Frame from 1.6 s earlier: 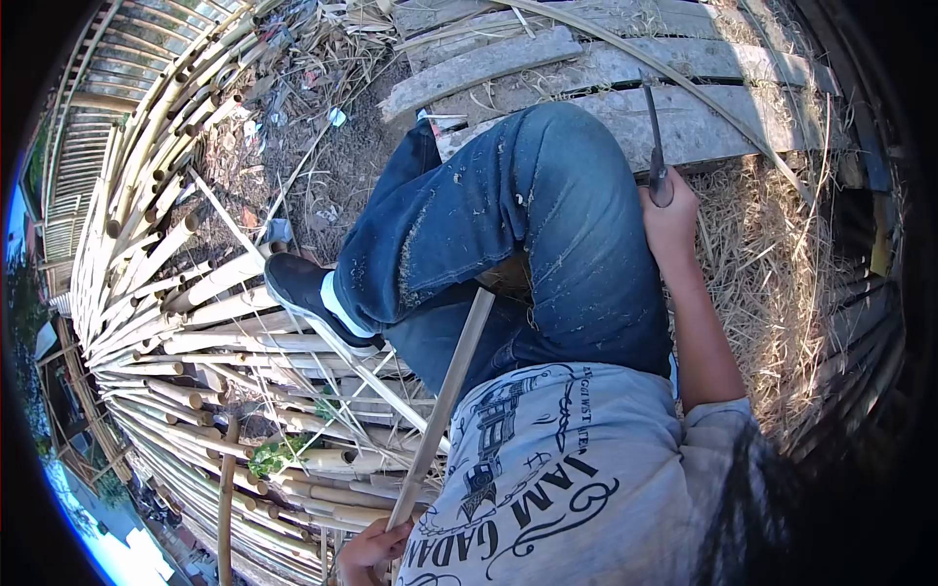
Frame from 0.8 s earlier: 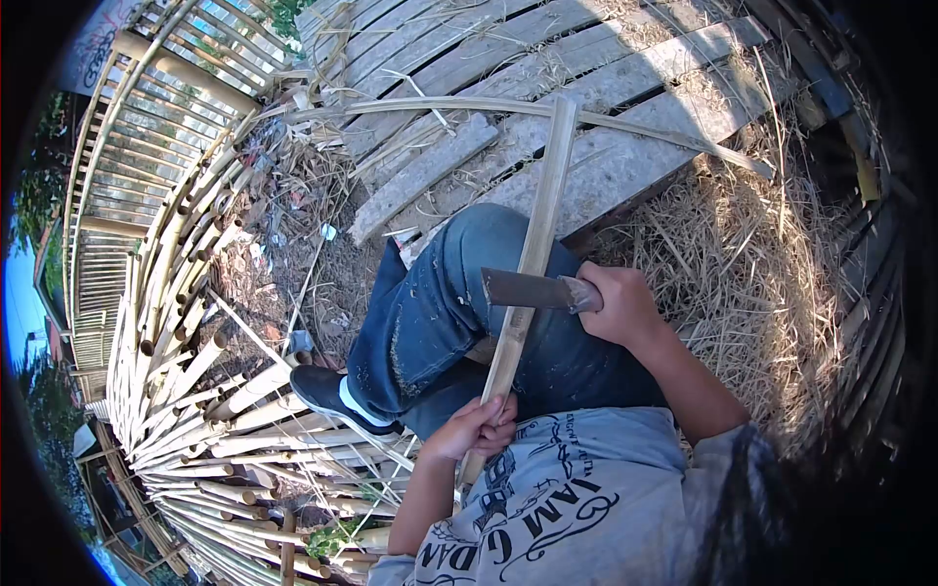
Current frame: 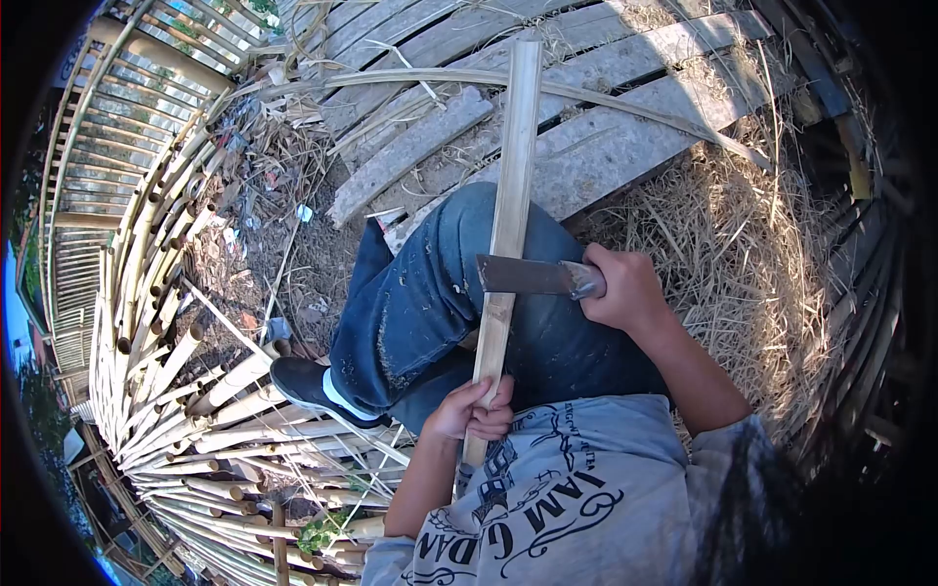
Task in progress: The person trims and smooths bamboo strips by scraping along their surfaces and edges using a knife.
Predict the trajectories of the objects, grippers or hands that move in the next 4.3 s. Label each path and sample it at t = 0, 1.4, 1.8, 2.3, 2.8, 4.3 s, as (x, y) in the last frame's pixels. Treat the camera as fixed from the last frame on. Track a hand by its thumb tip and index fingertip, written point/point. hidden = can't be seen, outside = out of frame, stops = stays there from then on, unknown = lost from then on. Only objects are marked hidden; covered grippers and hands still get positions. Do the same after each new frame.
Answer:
flat bamboo strip: (507, 242) (478, 328) (519, 306) (508, 326) (495, 352) (558, 203)
broad-bladed knife: (554, 278) (551, 231) (548, 282) (543, 279) (532, 293) (610, 173)
left hand: (485, 375)/(490, 406) (465, 461)/(465, 476) (484, 415)/(480, 438) (476, 463)/(473, 478) (466, 500)/(476, 499) (502, 340)/(481, 340)
right hand: (587, 285)/(590, 268) (580, 261)/(583, 248) (582, 287)/(584, 270) (571, 286)/(578, 264) (565, 293)/(575, 274) (615, 215)/(614, 221)

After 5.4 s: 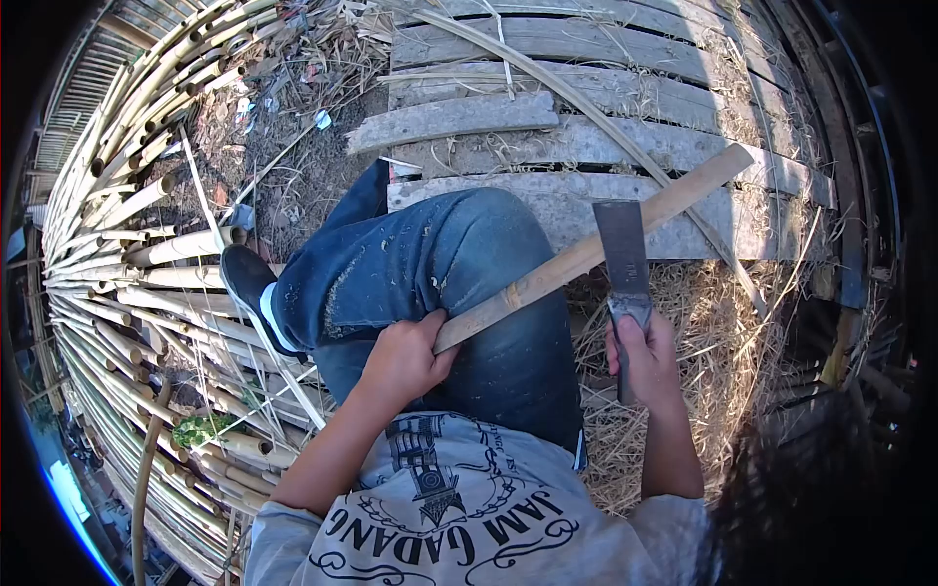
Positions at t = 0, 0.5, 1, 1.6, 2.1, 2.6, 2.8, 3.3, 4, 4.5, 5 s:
flat bamboo strip: (582, 255) (577, 254) (579, 253) (573, 256) (572, 257) (563, 252) (558, 257) (561, 248) (553, 255) (536, 269) (551, 265)
broad-bladed knife: (627, 286) (569, 315) (621, 284) (681, 267) (635, 278) (636, 281) (687, 253) (625, 273) (587, 298) (567, 305) (605, 282)
left hand: (455, 344)/(442, 320) (452, 343)/(438, 328) (456, 341)/(442, 335) (452, 346)/(436, 345) stops
right hand: (617, 316)/(609, 323) (567, 352)/(568, 354) (605, 315)/(602, 320) (657, 290)/(649, 306) (625, 310)/(621, 328) (625, 308)/(623, 323) (663, 277)/(650, 293) (619, 301)/(618, 306) (574, 330)/(573, 334) (554, 331)/(552, 344) (572, 313)/(565, 323)

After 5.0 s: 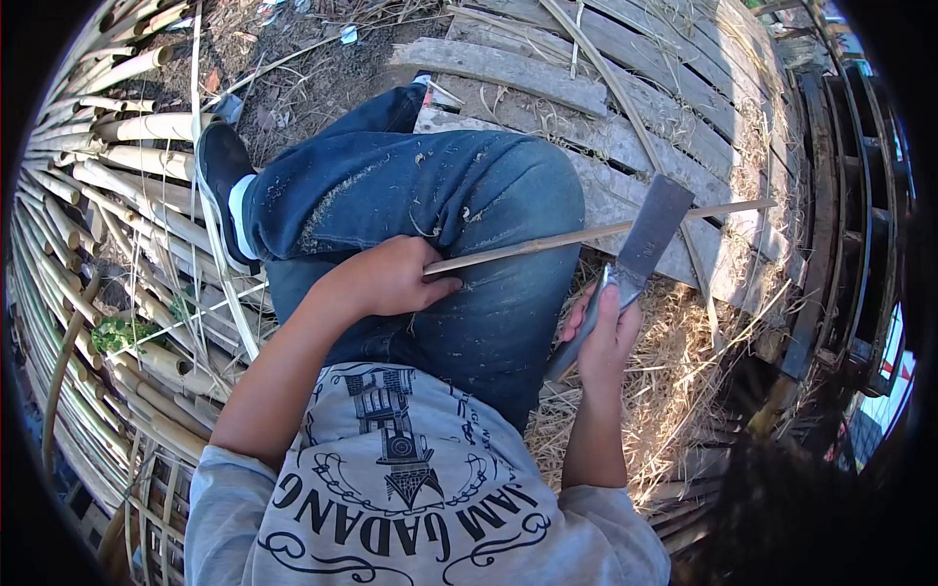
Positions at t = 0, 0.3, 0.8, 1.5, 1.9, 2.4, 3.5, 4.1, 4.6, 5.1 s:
flat bamboo strip: (579, 236) (581, 236) (611, 218) (538, 239) (606, 224) (593, 228) (578, 215) (546, 244) (598, 197) (625, 188)
broad-bladed knife: (633, 267) (623, 268) (564, 260) (578, 271) (690, 272) (679, 263) (670, 244) (615, 219) (587, 244) (542, 245)
left hand: (453, 290)/(430, 291) (454, 286)/(431, 287) (452, 292)/(436, 292) (458, 292)/(441, 284) (457, 290)/(433, 285) (452, 292)/(435, 277) (470, 355)/(449, 350) (437, 378)/(435, 375) (462, 322)/(459, 336) (497, 285)/(490, 301)
right hand: (596, 286)/(581, 295) (588, 288)/(574, 294) (550, 294)/(550, 300) (565, 299)/(561, 304) (662, 287)/(650, 292) (650, 287)/(655, 291) (638, 239)/(623, 260) (590, 221)/(604, 250) (571, 261)/(590, 278) (547, 275)/(570, 278)

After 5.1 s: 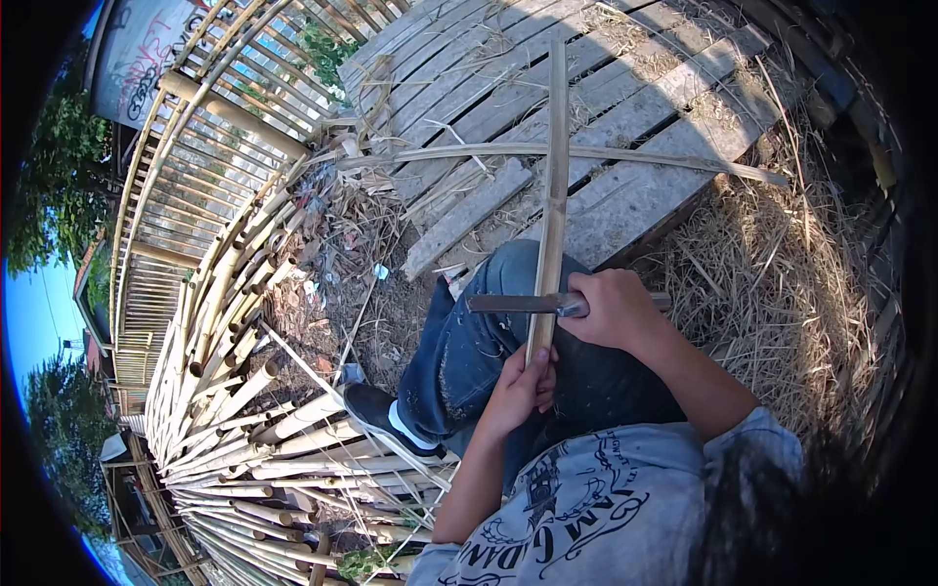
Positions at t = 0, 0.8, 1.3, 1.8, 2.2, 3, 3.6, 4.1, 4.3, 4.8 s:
flat bamboo strip: (554, 220) (541, 212) (531, 244) (524, 275) (528, 274) (548, 225) (560, 233) (555, 225) (557, 223) (552, 230)
broad-bladed knife: (545, 305) (557, 311) (550, 304) (551, 297) (552, 301) (564, 280) (581, 262) (577, 307) (574, 298) (606, 184)
left hand: (544, 349)/(554, 360) (537, 337)/(547, 355) (530, 366)/(540, 383) (507, 415)/(518, 427) (512, 415)/(521, 430) (536, 369)/(550, 387) (542, 371)/(541, 400) (547, 365)/(548, 394) stops
right hand: (564, 317)/(584, 302) (588, 314)/(590, 295) (582, 315)/(586, 296) (584, 307)/(586, 290) (581, 307)/(585, 292) (594, 307)/(597, 268) (595, 285)/(627, 254) (592, 306)/(620, 267) (591, 317)/(617, 274) (612, 224)/(642, 206)

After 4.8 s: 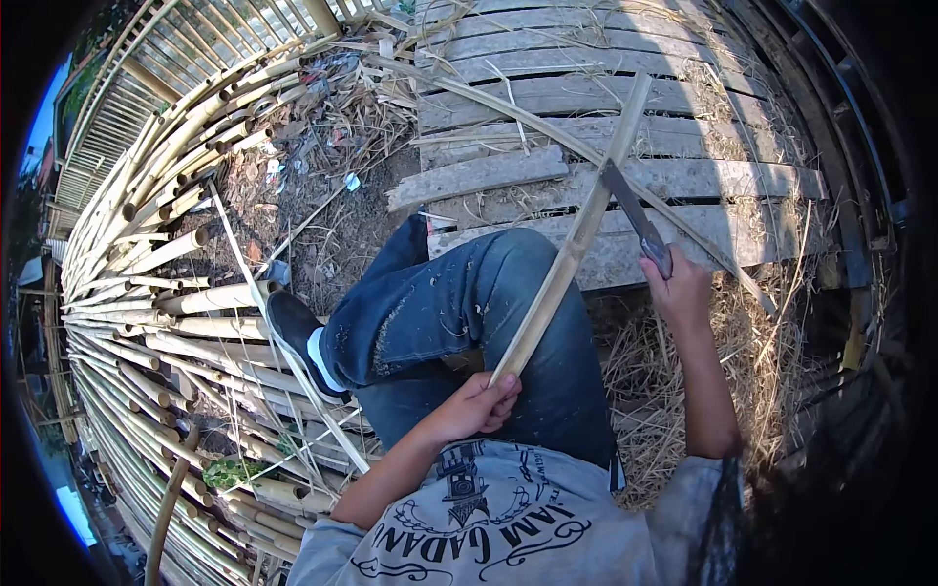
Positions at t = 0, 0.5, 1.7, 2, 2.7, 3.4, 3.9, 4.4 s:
flat bamboo strip: (577, 243) (579, 239) (579, 231) (580, 226) (575, 221) (564, 223) stops
broad-bladed knife: (643, 229) (567, 317) (592, 277) (596, 271) (552, 327) (576, 276) (581, 271) (582, 264)
right hand: (631, 267)/(661, 266) (581, 337)/(616, 308) (589, 301)/(626, 284) (593, 303)/(630, 285) (566, 338)/(601, 311) (567, 328)/(599, 300) (583, 300)/(617, 277) (580, 292)/(614, 273)

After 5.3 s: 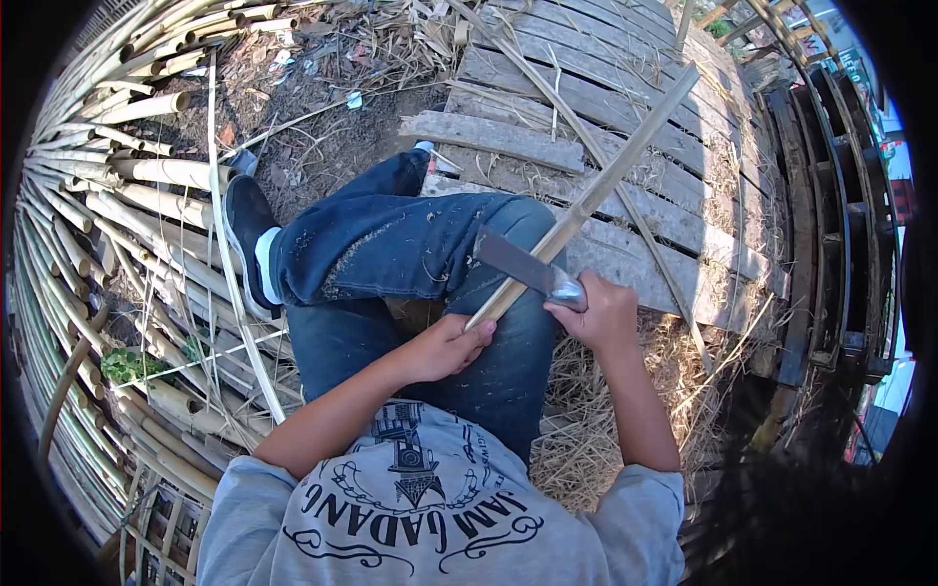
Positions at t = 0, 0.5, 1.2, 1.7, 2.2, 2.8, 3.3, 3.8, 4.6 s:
flat bamboo strip: (583, 209) (576, 200) (576, 195) (577, 191) (581, 205) (575, 241) (530, 257) (523, 274) (496, 291)
broad-bladed knife: (542, 277) (534, 276) (571, 248) (590, 227) (565, 270) (561, 281) (538, 292) (547, 291) (534, 299)
right hand: (545, 303)/(585, 287) (558, 281)/(601, 266) (572, 268)/(617, 266) (577, 256)/(615, 257) (546, 298)/(567, 297) (535, 303)/(560, 306) (521, 309)/(559, 310) (535, 313)/(563, 312) (527, 318)/(556, 323)

